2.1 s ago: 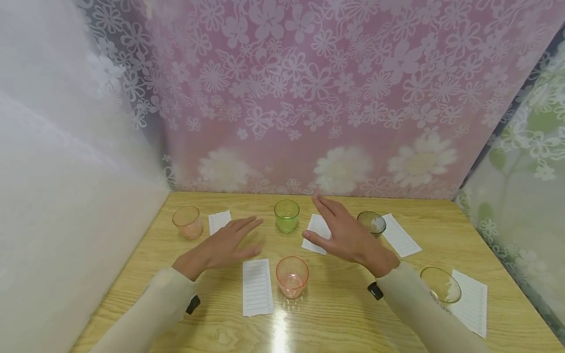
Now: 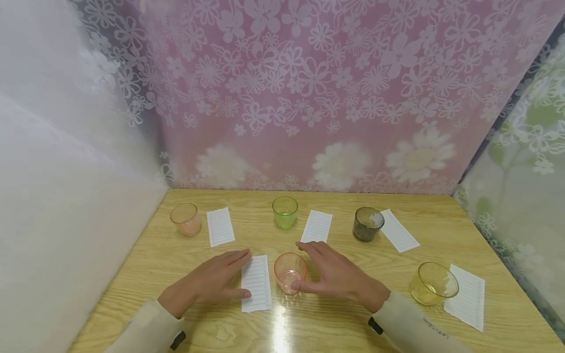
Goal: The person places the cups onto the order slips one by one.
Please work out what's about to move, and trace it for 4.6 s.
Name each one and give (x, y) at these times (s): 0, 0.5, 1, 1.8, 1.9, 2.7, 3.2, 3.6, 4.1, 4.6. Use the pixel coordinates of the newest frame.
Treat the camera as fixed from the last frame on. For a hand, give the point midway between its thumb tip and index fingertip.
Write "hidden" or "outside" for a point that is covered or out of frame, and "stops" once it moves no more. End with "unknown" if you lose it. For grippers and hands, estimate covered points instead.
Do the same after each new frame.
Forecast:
white paper order slip: (256, 283) (256, 283) (256, 283) (256, 283) (257, 283) (264, 284) (271, 288) (277, 291) stops
right hand: (301, 263) (297, 269) (297, 271) (296, 270) (296, 269) (292, 267) (288, 271) (286, 273) stops

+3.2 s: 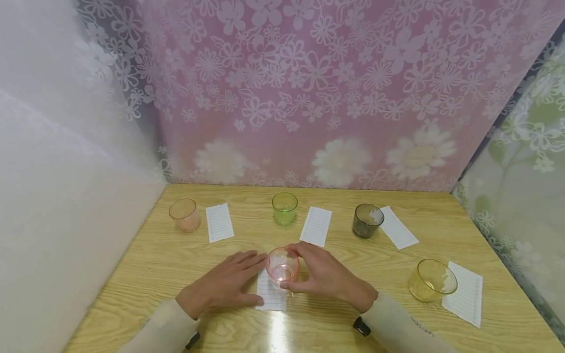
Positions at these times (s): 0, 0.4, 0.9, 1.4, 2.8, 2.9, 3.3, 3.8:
white paper order slip: (271, 284) (277, 287) (278, 288) (280, 289) (278, 295) stops
right hand: (288, 268) (286, 269) (285, 272) (286, 272) (289, 243) (288, 241) (279, 229) (266, 216)

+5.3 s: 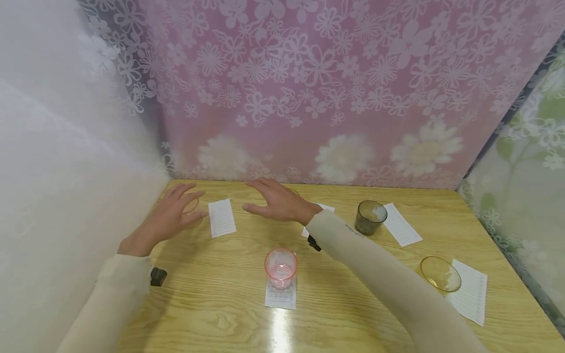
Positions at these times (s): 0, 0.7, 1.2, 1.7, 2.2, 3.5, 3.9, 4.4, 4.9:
left hand: (211, 202) (201, 195) (198, 195) (198, 197) (196, 200) stops
right hand: (250, 194) (243, 194) (235, 195) (233, 195) (230, 205) (233, 212) (233, 215) (233, 219) (235, 220)

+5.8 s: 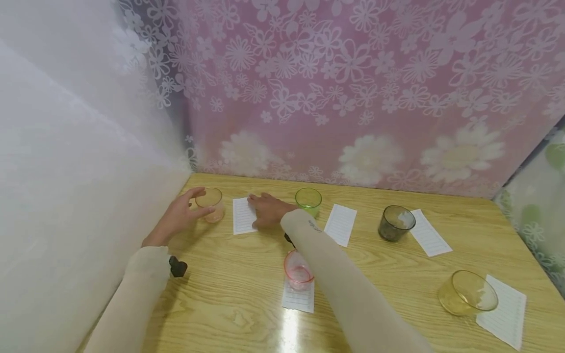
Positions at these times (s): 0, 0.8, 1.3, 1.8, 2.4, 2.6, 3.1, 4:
orange glass cup: (210, 204) (213, 204) (219, 205) (225, 204) (239, 205) (243, 206) (251, 209) (251, 212)
white paper order slip: (245, 216) (245, 216) (246, 218) (248, 220) (250, 223) (250, 226) (250, 231) (250, 233)
left hand: (216, 196) (219, 197) (225, 197) (231, 196) (246, 197) (250, 199) (258, 202) (259, 206)
right hand: (255, 211) (259, 217) (261, 220) (263, 223) (267, 228) stops

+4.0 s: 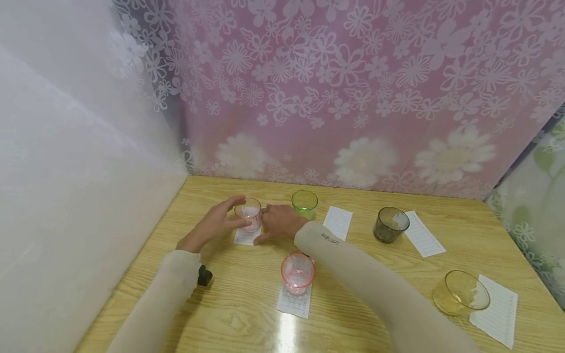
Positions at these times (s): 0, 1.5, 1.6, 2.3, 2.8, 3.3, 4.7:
white paper order slip: (247, 235) (259, 236) stops
left hand: (255, 208) (259, 207) (258, 208) (258, 209) (261, 206) (268, 203) (293, 194)
right hand: (263, 231) (295, 233) (298, 235) (299, 255) (299, 268) (299, 267) (344, 219)

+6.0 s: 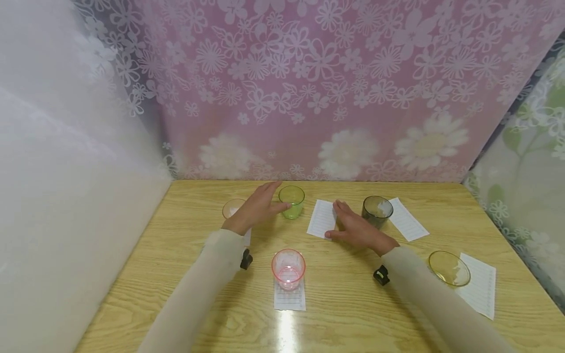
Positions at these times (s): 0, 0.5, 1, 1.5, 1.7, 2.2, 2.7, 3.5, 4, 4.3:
green glass cup: (292, 202) (292, 202) (292, 201) (293, 203) (294, 202) (296, 201) (297, 202) (303, 208) stops
white paper order slip: (321, 219) (321, 219) (322, 218) (322, 218) (321, 218) (318, 219) (313, 221) (307, 229) stops
left hand: (292, 192) (295, 193) (298, 196) (300, 198) (300, 198) (301, 196) (304, 198) (310, 202) stops
right hand: (335, 217) (335, 219) (334, 219) (334, 220) (334, 219) (330, 219) (325, 219) (317, 220) stops

